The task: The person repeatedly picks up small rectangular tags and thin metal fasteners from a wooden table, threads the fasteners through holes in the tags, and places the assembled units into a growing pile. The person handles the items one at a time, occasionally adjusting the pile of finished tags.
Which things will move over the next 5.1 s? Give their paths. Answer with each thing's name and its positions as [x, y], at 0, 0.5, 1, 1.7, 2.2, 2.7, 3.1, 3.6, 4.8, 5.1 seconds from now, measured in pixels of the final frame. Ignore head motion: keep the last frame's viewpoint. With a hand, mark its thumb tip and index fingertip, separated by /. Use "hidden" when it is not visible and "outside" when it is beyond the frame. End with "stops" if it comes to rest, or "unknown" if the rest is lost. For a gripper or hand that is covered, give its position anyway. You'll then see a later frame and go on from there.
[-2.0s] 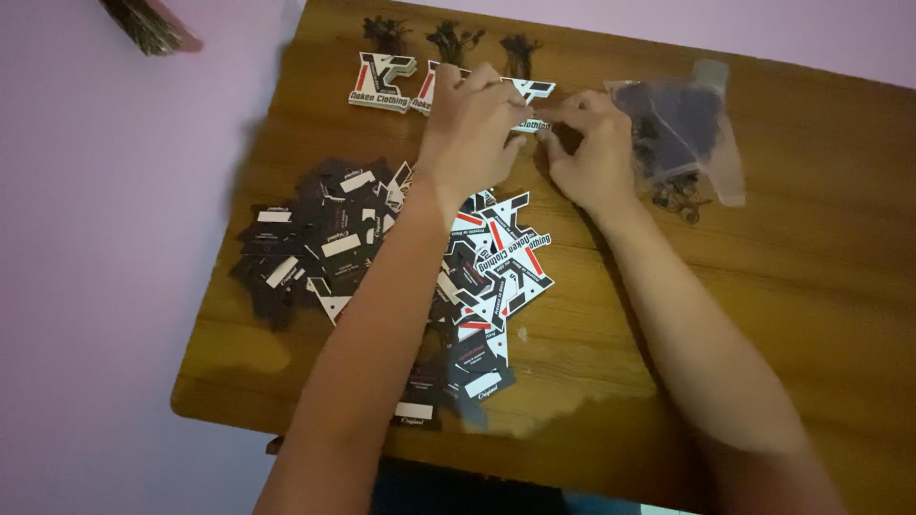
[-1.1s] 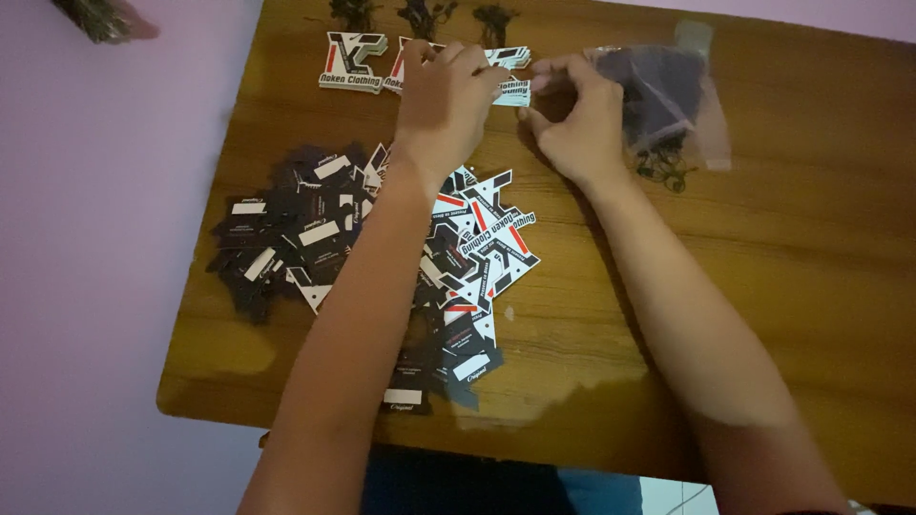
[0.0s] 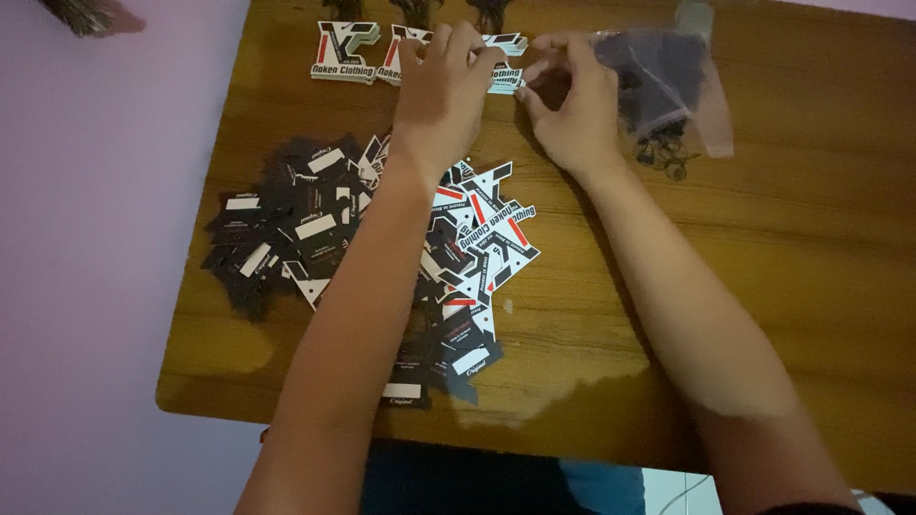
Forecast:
left hand: [459, 88]/[497, 59] [456, 90]/[497, 59] [491, 87]/[501, 65] stops
right hand: [521, 92]/[534, 48] [523, 92]/[540, 45] [523, 90]/[543, 38] [521, 89]/[547, 32] [524, 91]/[547, 29] [525, 92]/[551, 27] stops

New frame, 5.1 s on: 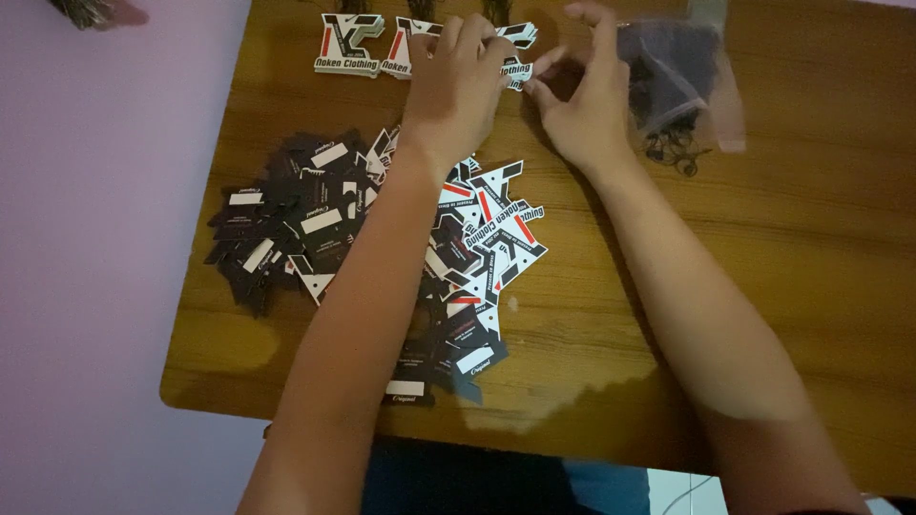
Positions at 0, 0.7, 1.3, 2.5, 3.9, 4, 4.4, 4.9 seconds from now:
left hand: [498, 78]/[506, 55] [497, 75]/[507, 55] [494, 80]/[506, 52] [472, 87]/[504, 48] [493, 74]/[502, 53] stops
right hand: [528, 82]/[564, 17] [525, 84]/[565, 12] [526, 81]/[567, 11] [531, 77]/[586, 5] [525, 82]/[573, 8] [526, 79]/[574, 5] stops

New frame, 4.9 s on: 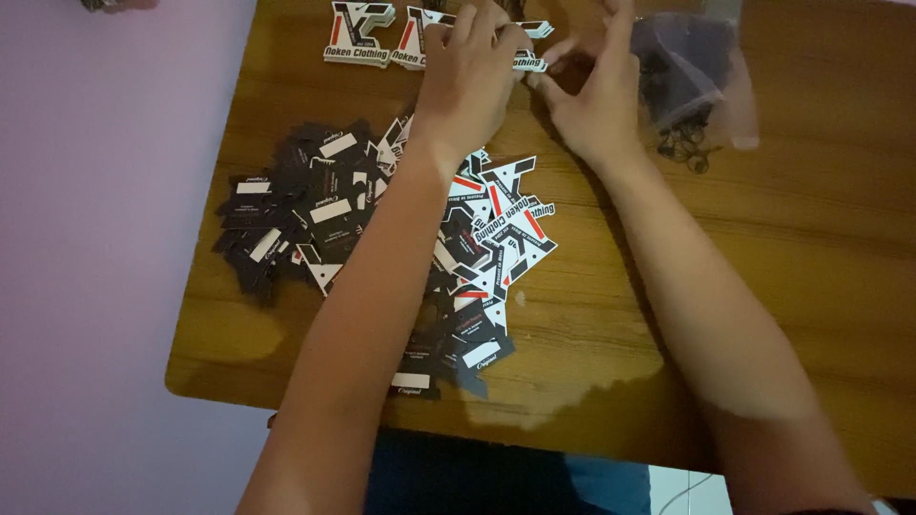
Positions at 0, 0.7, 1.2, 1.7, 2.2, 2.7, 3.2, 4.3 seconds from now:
left hand: [503, 72]/[522, 47] [502, 72]/[521, 47] [504, 72]/[524, 43] [512, 80]/[522, 48] [516, 82]/[532, 37] [516, 85]/[520, 22] [514, 85]/[498, 2] [510, 86]/outside
right hand: [531, 76]/outside [536, 69]/[588, 2] [553, 66]/[586, 7] [555, 75]/[573, 20] [563, 92]/[536, 64] [538, 79]/[537, 66] [537, 83]/[540, 69] [544, 82]/[543, 74]

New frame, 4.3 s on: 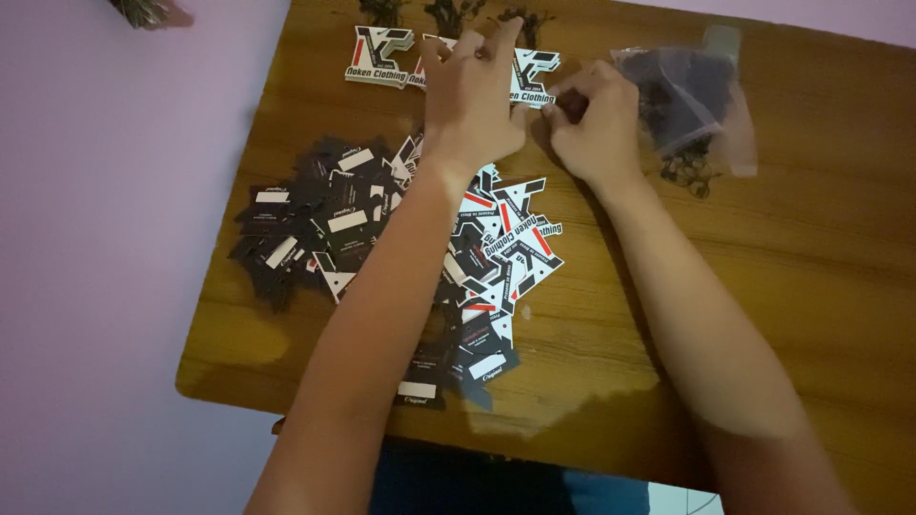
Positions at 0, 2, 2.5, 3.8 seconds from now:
black-backed clothing tag: hidden hidden [449, 308] [539, 248]
left hand: [520, 110]/[518, 25] [422, 43]/[449, 65] [426, 342]/[435, 310] [564, 263]/[582, 207]
right hand: [552, 107]/[552, 99] [547, 118]/[557, 65] [493, 333]/[491, 302] [578, 246]/[563, 241]

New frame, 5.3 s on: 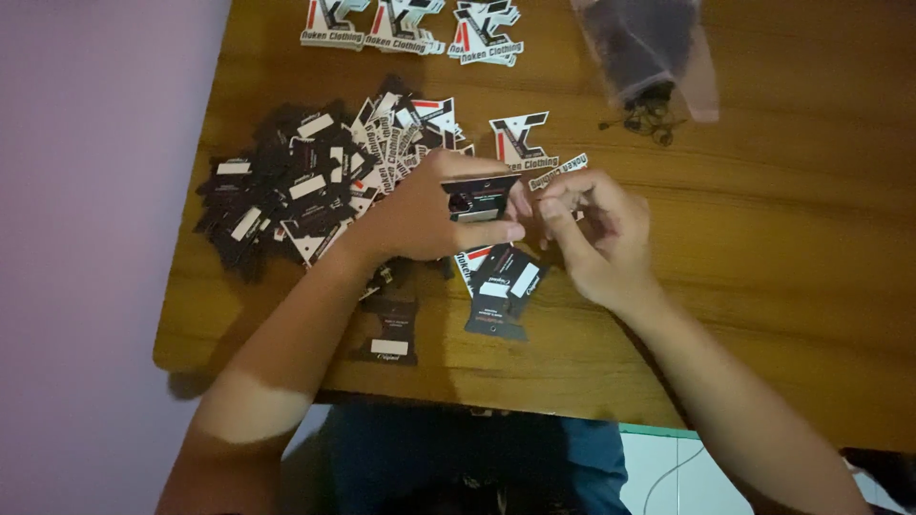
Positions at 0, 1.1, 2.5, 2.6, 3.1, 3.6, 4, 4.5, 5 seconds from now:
black-backed clothing tag: [481, 197] [415, 142] [377, 107] [377, 112] [489, 204] [504, 219] [500, 218] [497, 213] [496, 211]
left hand: [523, 237]/[529, 217] [486, 163]/[481, 156] [427, 111]/[432, 114] [428, 108]/[441, 130] [519, 208]/[509, 222] [523, 219]/[536, 218] [516, 220]/[529, 209] [523, 213]/[518, 204] [517, 208]/[513, 199]
right hand: [547, 201]/[544, 197] [549, 174]/[552, 155] [391, 350]/[377, 329] [405, 333]/[386, 313] [524, 217]/[527, 203] [544, 209]/[539, 210] [580, 158]/[576, 150] [501, 80]/[518, 30] [503, 62]/[523, 20]

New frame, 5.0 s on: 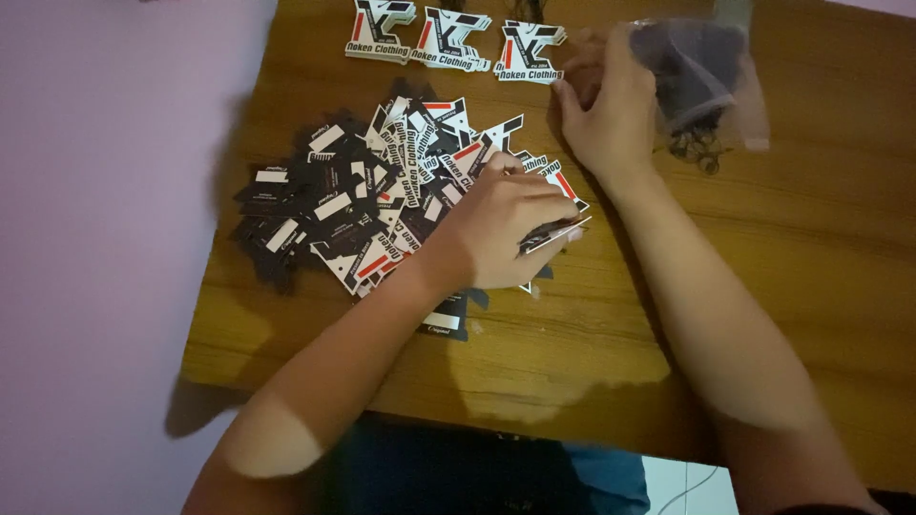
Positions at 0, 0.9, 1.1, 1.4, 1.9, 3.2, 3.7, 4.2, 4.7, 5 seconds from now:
black-backed clothing tag: [552, 235] [555, 223] [540, 200] [548, 213] [540, 202] [575, 207] [581, 212] [589, 230] stops
thin black string fastener: hidden hidden [578, 160] [598, 225] [639, 184] [640, 215] [647, 207] [618, 218] stops
left hand: [576, 233]/[570, 223] [581, 218]/[560, 235] [579, 192]/[567, 208] [583, 208]/[579, 214] [575, 202]/[571, 203] [605, 231]/[599, 195] [610, 230]/[609, 188] [606, 249]/[631, 203] [600, 241]/[622, 204] [607, 244]/[632, 199]
right hand: [559, 82]/[586, 42] [570, 65]/[590, 47] [606, 116]/[600, 162] [600, 249]/[606, 243] [786, 156]/[769, 181] [654, 205]/[664, 159] [659, 207]/[655, 197] [623, 213]/[623, 210] stops

